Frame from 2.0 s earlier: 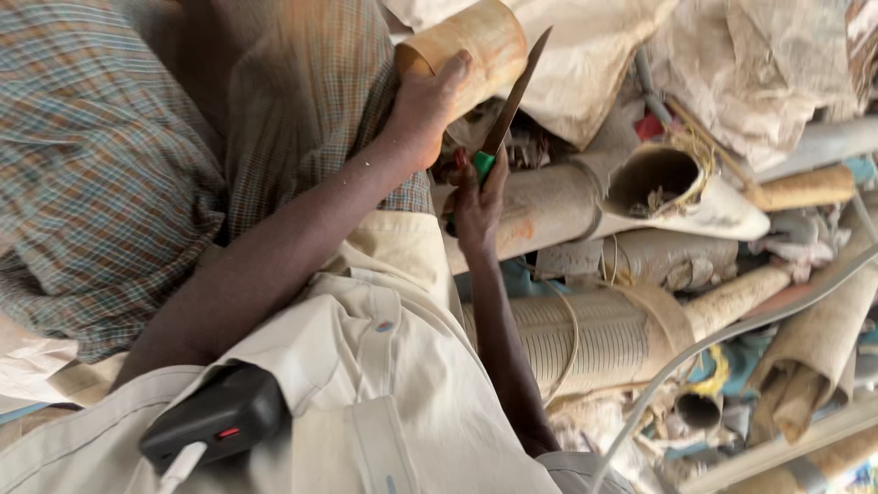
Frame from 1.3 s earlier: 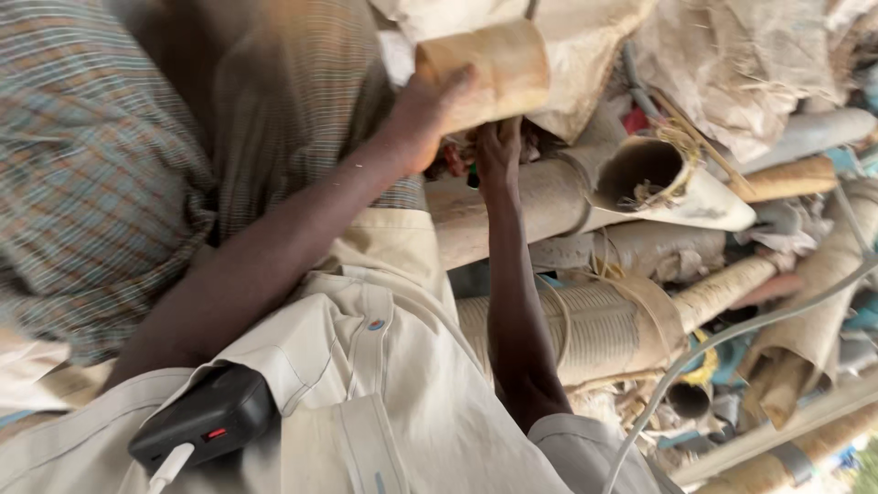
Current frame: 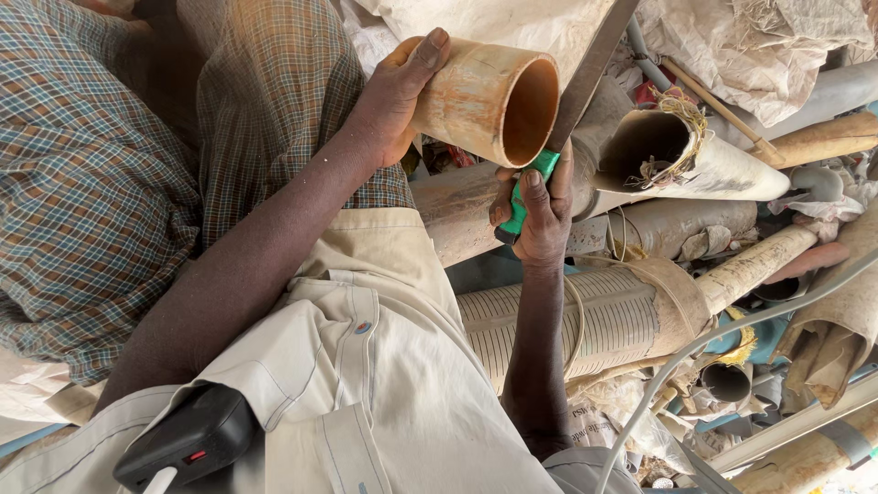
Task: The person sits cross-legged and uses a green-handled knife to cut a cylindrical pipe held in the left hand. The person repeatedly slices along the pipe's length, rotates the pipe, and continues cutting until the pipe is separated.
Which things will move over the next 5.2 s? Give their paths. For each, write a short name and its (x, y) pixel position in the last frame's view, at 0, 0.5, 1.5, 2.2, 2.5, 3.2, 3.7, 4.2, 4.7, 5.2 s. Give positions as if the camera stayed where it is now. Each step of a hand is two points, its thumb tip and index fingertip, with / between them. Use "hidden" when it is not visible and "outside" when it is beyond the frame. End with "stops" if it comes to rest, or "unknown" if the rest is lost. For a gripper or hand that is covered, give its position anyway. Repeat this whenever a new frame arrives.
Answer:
green-handled knife: (565, 121) (546, 139) (512, 189) (442, 145) (470, 145) (495, 135) (486, 129) (461, 144) (482, 149) (498, 147)
short rust-stained beige pipe: (483, 99) (477, 107) (473, 80) (471, 64) (469, 57) (471, 52) (466, 50) (484, 64) (479, 73) (494, 103)
left hand: (432, 42)/(445, 44) (424, 42)/(451, 43) (422, 38)/(441, 45) (412, 37)/(436, 44) (406, 38)/(429, 28) (416, 36)/(433, 68) (430, 51)/(420, 30) (448, 56)/(442, 51) (452, 60)/(434, 50) (482, 86)/(455, 62)
right hand: (531, 169)/(552, 122) (516, 186)/(539, 136) (490, 238)/(500, 197) (430, 190)/(437, 155) (449, 188)/(465, 153) (466, 167)/(473, 150) (461, 167)/(459, 158) (441, 184)/(439, 167) (463, 188)/(461, 176) (475, 178)/(478, 163)

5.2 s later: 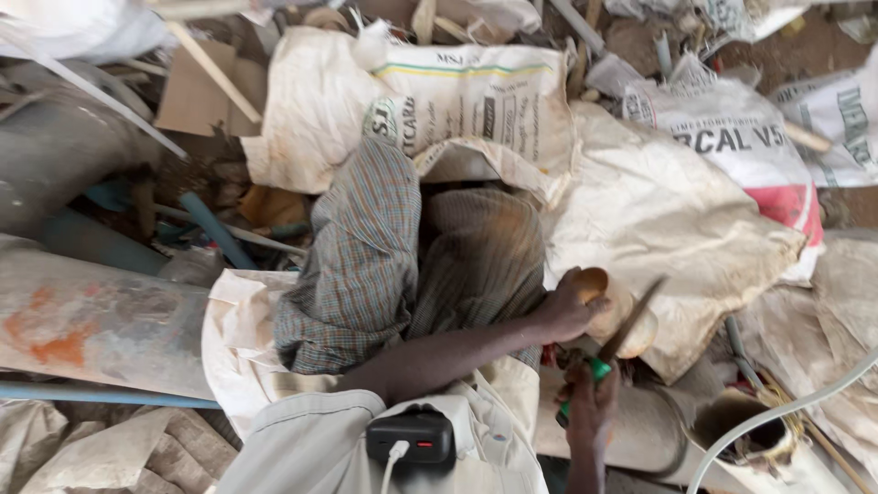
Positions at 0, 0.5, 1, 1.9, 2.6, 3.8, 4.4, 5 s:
green-handled knife: (610, 347) (627, 355) (643, 369) (639, 388) (629, 363) (660, 322) (626, 309) (572, 354)
short rust-stained beige pipe: (613, 313) (595, 315) (592, 320) (587, 326) (601, 307) (607, 267) (589, 256) (581, 239)
left hand: (609, 298)/(590, 273) (601, 311)/(598, 301) (595, 331)/(599, 318) (599, 317)/(593, 320) (595, 281)/(596, 277) (572, 239)/(571, 226) (555, 230)/(578, 230) (565, 228)/(555, 203)
right hand: (583, 363)/(588, 352) (601, 374)/(607, 365) (606, 373)/(611, 368) (598, 371)/(595, 370) (604, 378)/(599, 372) (624, 321)/(624, 315) (589, 320)/(587, 315) (557, 388)/(567, 362)

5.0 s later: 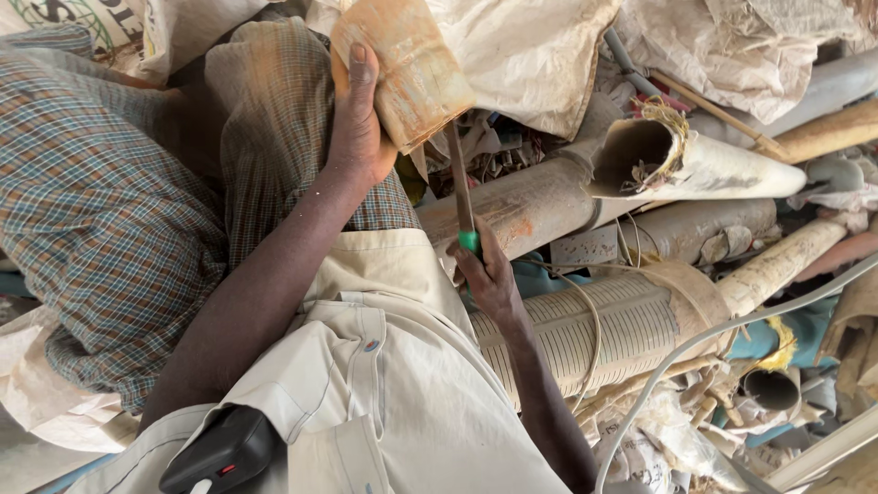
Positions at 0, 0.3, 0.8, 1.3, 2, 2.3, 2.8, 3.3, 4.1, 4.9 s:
green-handled knife: (464, 206) (473, 193) (436, 218) (437, 223) (432, 221) (438, 215) (445, 204) (453, 205) (428, 209) (448, 193)
short rust-stained beige pipe: (403, 69) (417, 80) (413, 84) (414, 78) (427, 114) (418, 117) (415, 110) (427, 117) (418, 85) (417, 94)
left hand: (363, 66)/(355, 32) (396, 71)/(344, 31) (379, 73)/(363, 27) (384, 68)/(366, 36) (396, 84)/(414, 62) (391, 94)/(399, 57) (391, 94)/(383, 49) (398, 94)/(385, 52) (373, 67)/(379, 39) (393, 78)/(386, 41)
right hand: (461, 250)/(464, 215) (469, 237)/(478, 204) (458, 254)/(450, 217) (469, 264)/(435, 230) (454, 258)/(432, 220) (444, 249)/(436, 218) (450, 238)/(448, 205) (448, 224)/(453, 186) (445, 247)/(426, 212) (455, 217)/(449, 183)

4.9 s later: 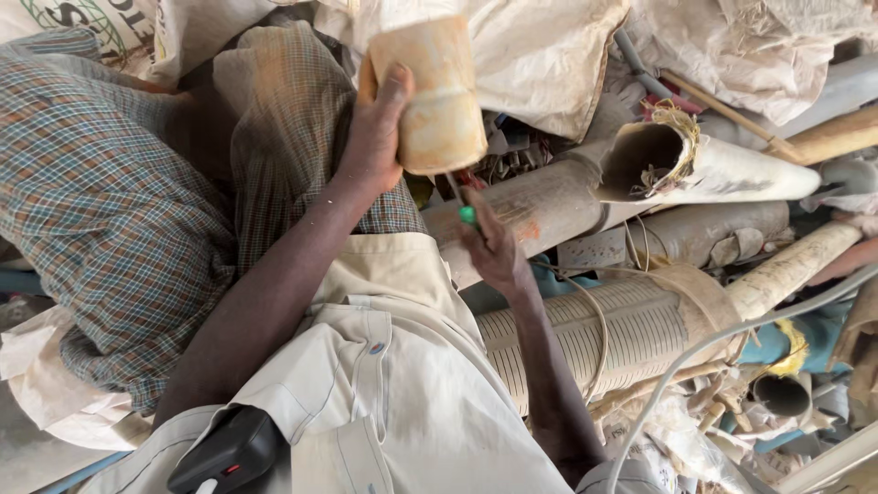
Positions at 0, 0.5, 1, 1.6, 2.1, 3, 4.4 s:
green-handled knife: (458, 195) (456, 202) (469, 189) (456, 176) (401, 124) (32, 141) (39, 128)
short rust-stained beige pipe: (428, 96) (446, 102) (421, 77) outside outside outside outside
left hand: (405, 81)/(398, 42) (416, 83)/(400, 47) (390, 60)/(356, 14) outside outside outside outside
right hand: (464, 219)/(459, 185) (461, 240)/(461, 196) (470, 228)/(476, 191) (455, 219)/(454, 182) (402, 175)/(394, 150) (67, 226)/(45, 158) (92, 183)/(59, 134)

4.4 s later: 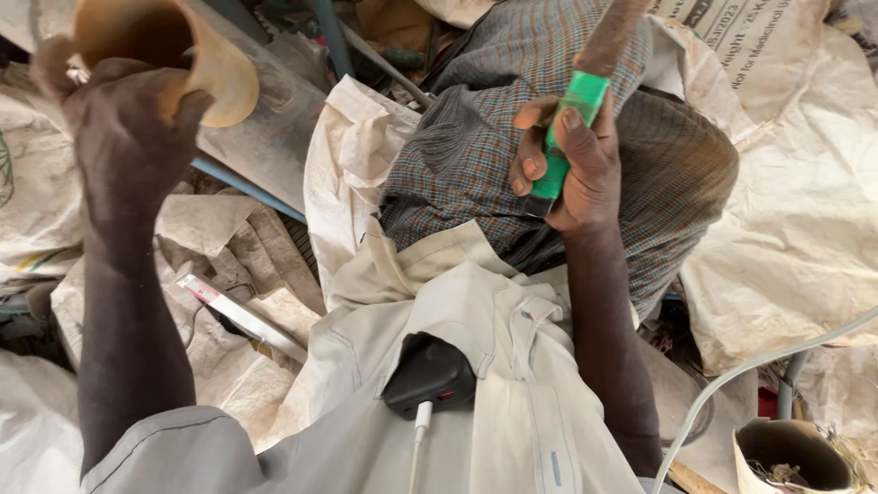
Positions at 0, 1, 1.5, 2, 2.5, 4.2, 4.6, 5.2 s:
green-handled knife: (598, 58) (721, 140) (721, 165) (735, 135) (761, 134) (765, 131) (758, 135) (804, 124)
short rust-stained beige pipe: (167, 58) (322, 39) hidden hidden hidden hidden hidden hidden
white MSJ sack with green and yellow stripes: (727, 41) (727, 41) (727, 41) (727, 41) (727, 41) hidden outside outside
left hand: (192, 103)/(182, 102) (321, 34)/(302, 31) outside outside (421, 34)/(421, 34) unknown
right hand: (578, 117)/(584, 62) (678, 173)/(681, 151) (682, 190)/(688, 169) (695, 171)/(696, 144) (697, 177)/(699, 168) (722, 168)/(724, 148) (706, 173)/(714, 154) (764, 170)/(771, 139)

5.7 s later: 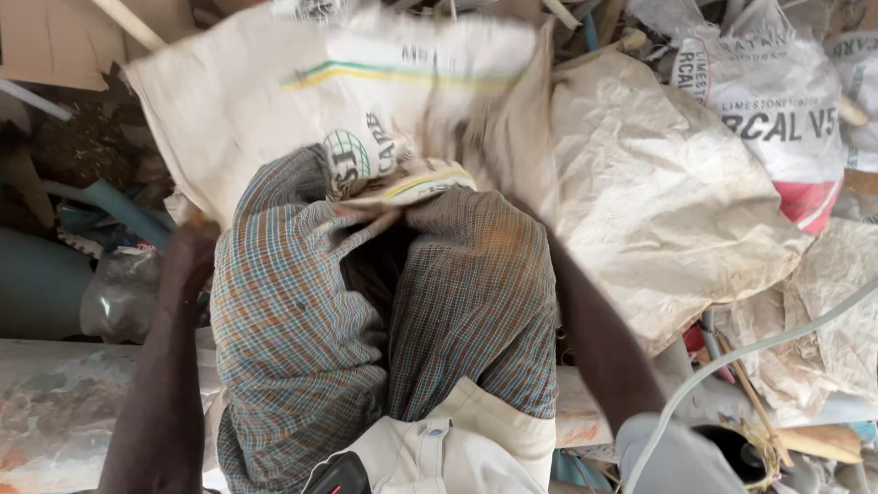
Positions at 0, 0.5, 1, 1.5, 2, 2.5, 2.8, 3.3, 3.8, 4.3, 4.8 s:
green-handled knife: (538, 184) (527, 177) (520, 173) (543, 39) (574, 43) (614, 49) (645, 53) (650, 204) (647, 193) (403, 216) (493, 244)
white MSJ sack with green and yellow stripes: (350, 110) (372, 117) (339, 137) stops
broken beige-grey pipe fragment: hidden hidden hidden hidden hidden hidden (563, 106) (568, 233) (582, 236) (412, 289) (345, 159)
left hand: (230, 230)/(219, 229) (227, 173)/(215, 169) (222, 120)/(191, 101) (346, 158)/(329, 123) (307, 206)/(289, 164) (307, 176)/(290, 142) (312, 204)/(291, 166) (307, 207)/(292, 170) (381, 256)/(376, 201) (401, 314)/(415, 224) (316, 188)/(329, 130)
right hand: (499, 174)/(514, 147) (495, 258)/(505, 234) (517, 207)/(526, 183) (534, 62)/(550, 32) unknown

